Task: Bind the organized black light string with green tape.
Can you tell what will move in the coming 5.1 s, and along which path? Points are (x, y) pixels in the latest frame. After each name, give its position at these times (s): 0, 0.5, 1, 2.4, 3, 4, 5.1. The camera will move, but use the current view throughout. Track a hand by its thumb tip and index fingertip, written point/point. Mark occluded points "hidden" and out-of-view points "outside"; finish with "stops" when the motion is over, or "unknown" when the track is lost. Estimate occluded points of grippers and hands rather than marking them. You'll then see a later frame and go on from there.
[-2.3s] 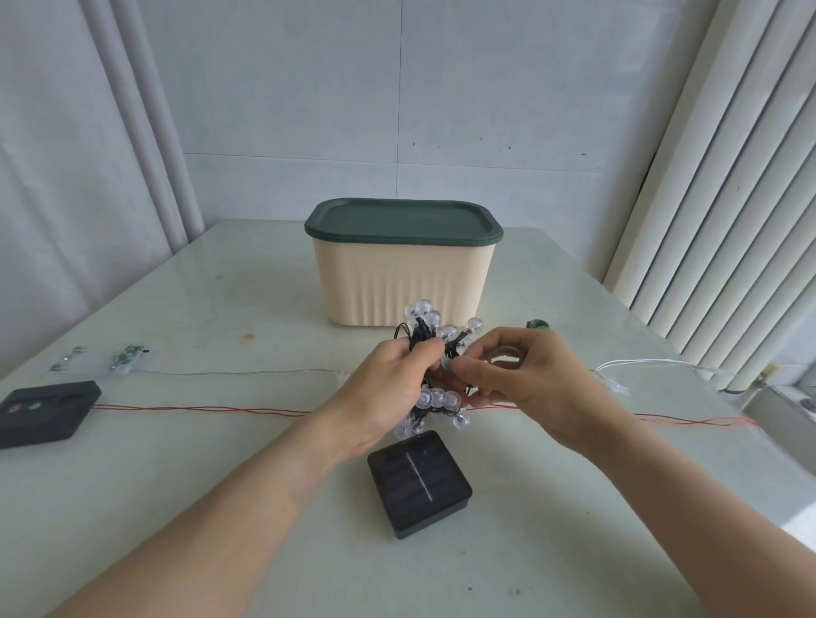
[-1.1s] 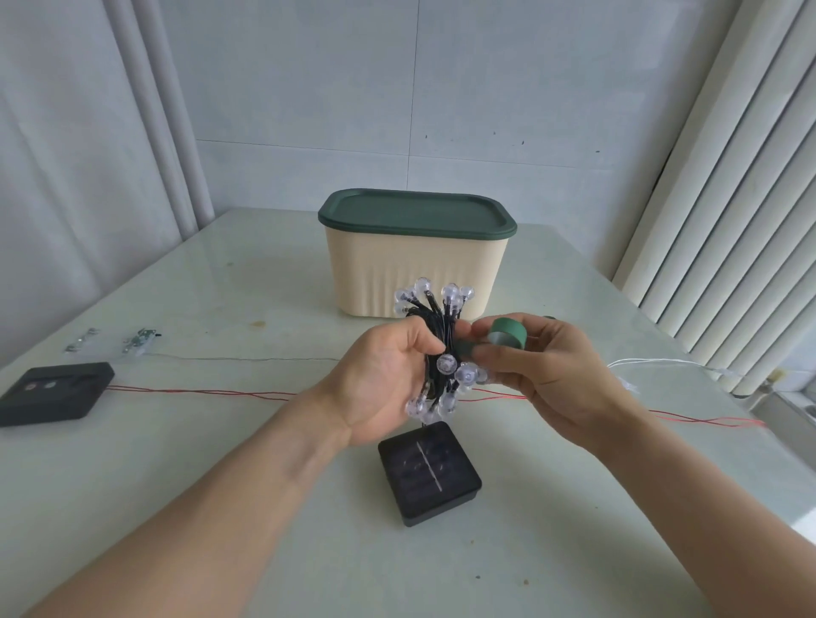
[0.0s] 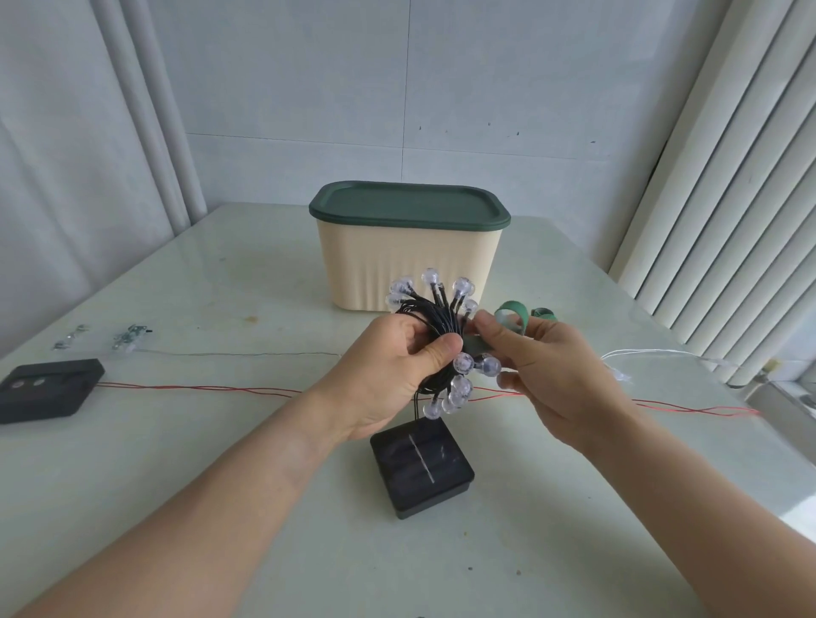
black light string with clear bulbs and solar panel: (441, 342) (440, 342) (446, 345) (443, 355) (447, 365) (441, 367) (463, 354)
green tape strip: (509, 319) (487, 322) (483, 330) (483, 332) (488, 350) (470, 346) (462, 336)
left hand: (456, 340)/(466, 342) (453, 342)/(468, 343) (463, 355)/(474, 349) (435, 354)/(456, 355) (447, 372)/(465, 373) (448, 366)/(448, 375) (465, 354)/(464, 340)
right hand: (473, 315)/(466, 334) (461, 331)/(446, 332) (464, 345)/(465, 330) (460, 345)/(467, 345) (457, 371)/(475, 365) (446, 369)/(438, 352) (466, 341)/(482, 341)

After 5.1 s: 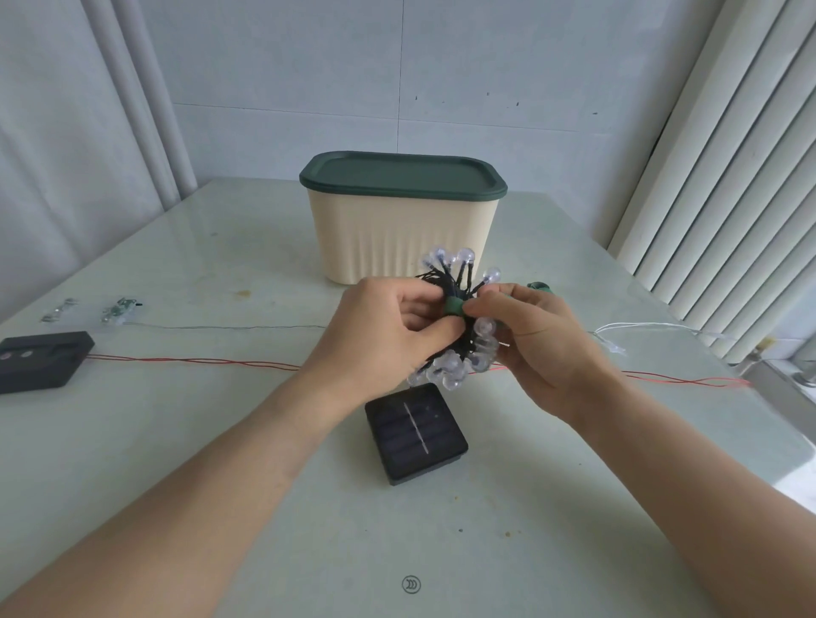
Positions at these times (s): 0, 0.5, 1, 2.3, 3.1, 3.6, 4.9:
black light string with clear bulbs and solar panel: (456, 324) (442, 324) (442, 323) (449, 324) (443, 325) (439, 323) (456, 350)
green tape strip: (455, 306) (448, 305) (442, 307) (463, 312) (453, 314) (436, 307) (483, 327)
left hand: (458, 324)/(458, 310) (436, 289)/(438, 299) (433, 298)/(431, 316) (446, 301)/(450, 323) (426, 314)/(429, 341) (433, 309)/(439, 335) (441, 325)/(430, 315)
right hand: (460, 311)/(475, 310) (452, 318)/(464, 307) (447, 320)/(467, 303) (475, 323)/(478, 309) (472, 350)/(458, 342) (463, 333)/(451, 330) (471, 341)/(454, 334)

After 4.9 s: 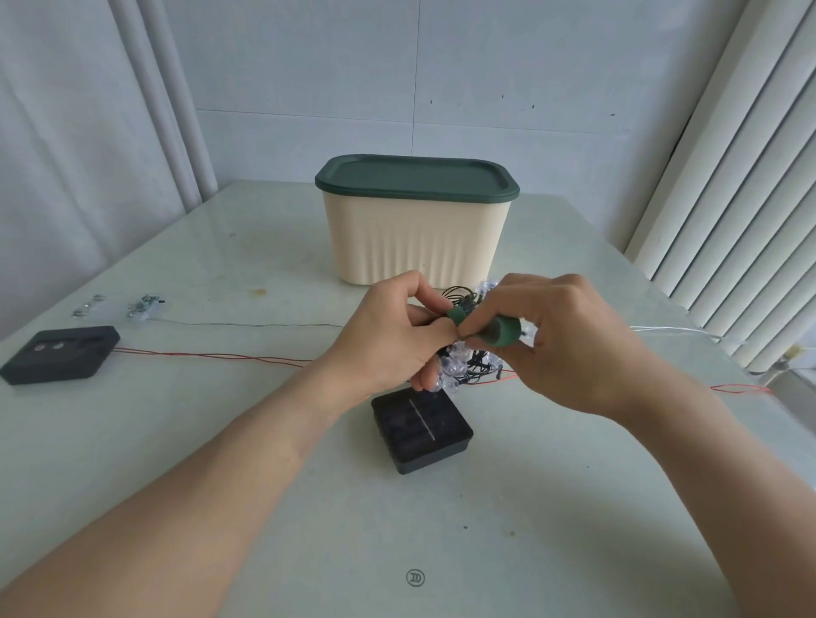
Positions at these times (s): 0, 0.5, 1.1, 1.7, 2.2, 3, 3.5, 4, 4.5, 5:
black light string with clear bulbs and solar panel: (464, 350) (476, 364) (476, 369) (503, 387) (498, 381) (478, 363) (464, 313) (466, 297) (452, 295) (463, 307)
green tape strip: (491, 327) (495, 320) (493, 317) (493, 357) (492, 355) (461, 338) (449, 294) (452, 278) (437, 279) (451, 289)
left hand: (450, 325)/(439, 315) (455, 347)/(451, 334) (457, 350)/(462, 311) (477, 367)/(512, 297) (471, 354)/(479, 348) (445, 339)/(438, 365) (440, 305)/(451, 333) (448, 284)/(457, 319) (428, 288)/(436, 312) (438, 297)/(445, 312)
right hand: (479, 341)/(462, 334) (478, 319)/(474, 311) (462, 317)/(474, 317) (464, 343)/(474, 298) (492, 315)/(501, 296) (463, 333)/(466, 320) (484, 304)/(470, 297) (460, 304)/(446, 300) (456, 308)/(450, 296) (460, 303)/(461, 333)

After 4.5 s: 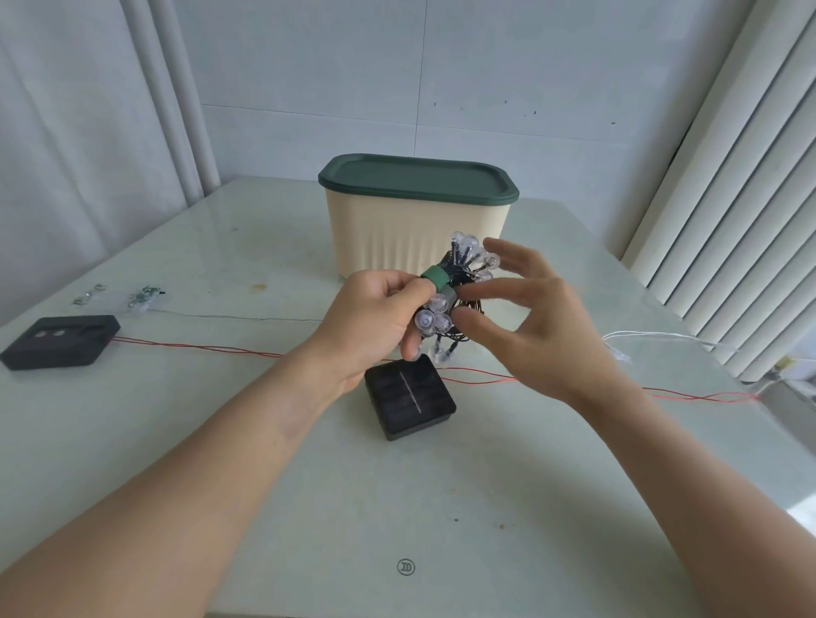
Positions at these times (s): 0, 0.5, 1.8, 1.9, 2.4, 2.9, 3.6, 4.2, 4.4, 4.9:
black light string with clear bulbs and solar panel: (450, 294) (461, 306) (467, 355) (467, 360) (474, 375) (490, 381) (467, 355) (471, 350) stops
green tape strip: (436, 278) (449, 288) (472, 308) (469, 314) (470, 339) (486, 356) (465, 327) (467, 327) (462, 326) (462, 322)
left hand: (427, 286)/(434, 310) (437, 295)/(443, 311) (456, 332)/(458, 339) (456, 341)/(460, 352) (457, 350)/(440, 371) (474, 356)/(475, 337) (448, 326)/(451, 324) (463, 326)/(456, 334) (466, 326)/(457, 351) (463, 324)/(450, 317)
right hand: (454, 306)/(448, 295) (458, 302)/(458, 331) (472, 301)/(472, 292) (471, 309)/(469, 301) (466, 325)/(466, 317) (473, 340)/(468, 334) (464, 337)/(459, 307) (485, 341)/(463, 315) (485, 334)/(461, 308) (472, 335)/(459, 302)

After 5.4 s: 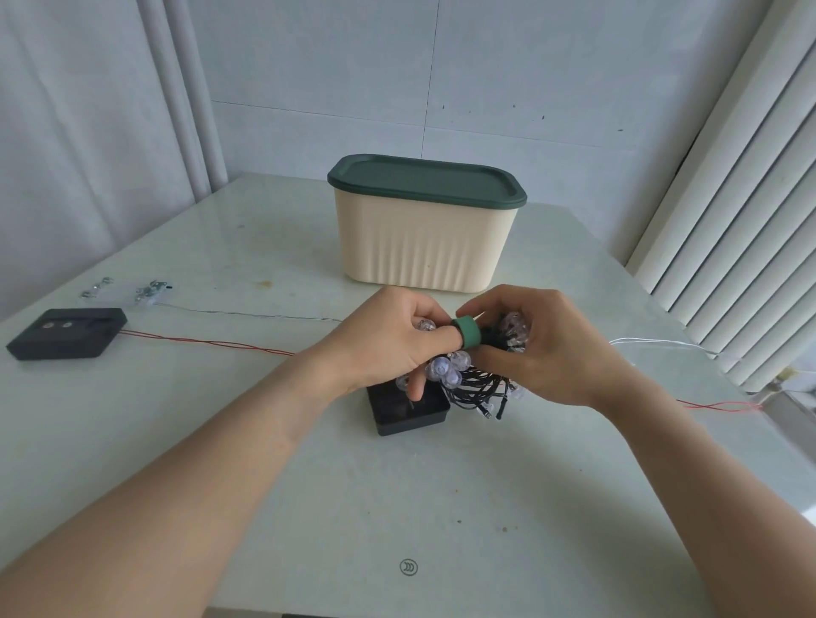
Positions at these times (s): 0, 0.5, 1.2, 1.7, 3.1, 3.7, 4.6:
green tape strip: (468, 333) (463, 331) (452, 317) (468, 309) (475, 347) (472, 340) (482, 344)
left hand: (473, 332)/(458, 342) (469, 326)/(460, 344) (455, 333)/(460, 322) (448, 335)/(447, 348) (456, 340)/(462, 357) (462, 341)/(461, 344) (466, 337)/(465, 342)
right hand: (470, 351)/(460, 320) (458, 353)/(468, 313) (458, 320)/(459, 305) (472, 311)/(488, 298) (468, 319)/(465, 318) (461, 354)/(458, 337) (479, 369)/(463, 366)

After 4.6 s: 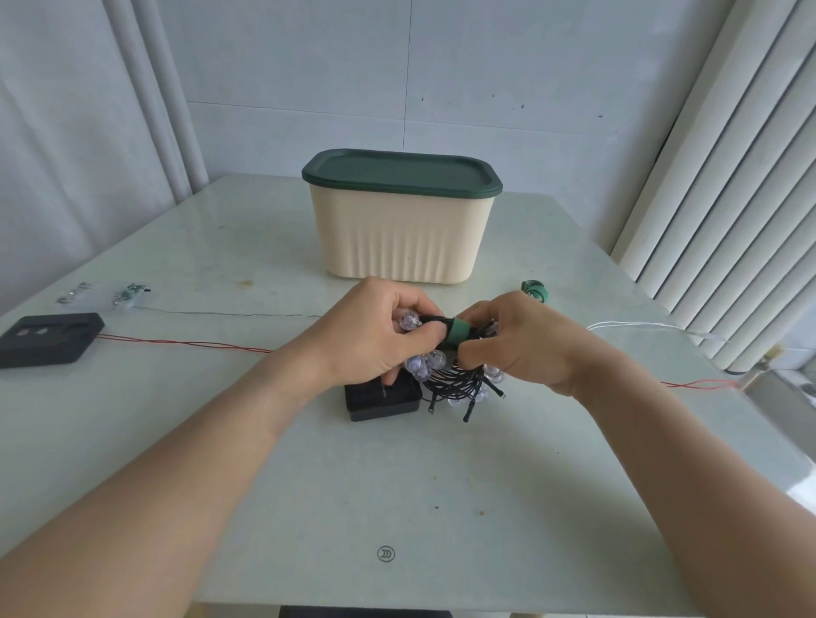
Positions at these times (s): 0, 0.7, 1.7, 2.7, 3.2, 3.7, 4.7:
black light string with clear bulbs and solar panel: (454, 357) (444, 359) (443, 336) (432, 334) (443, 348) (449, 343) (517, 254)
green tape strip: (458, 333) (442, 337) (444, 309) (426, 296) (431, 313) (442, 315) (542, 235)
left hand: (442, 327)/(441, 332) (425, 353)/(420, 363) (452, 311)/(432, 332) (422, 296)/(426, 320) (449, 324)/(434, 351) (442, 307)/(425, 349) (386, 170)/(337, 121)
right hand: (455, 357)/(440, 356) (443, 359)/(437, 345) (449, 331)/(439, 314) (419, 314)/(433, 294) (436, 333)/(441, 307) (428, 340)/(433, 307) (547, 227)/(533, 217)

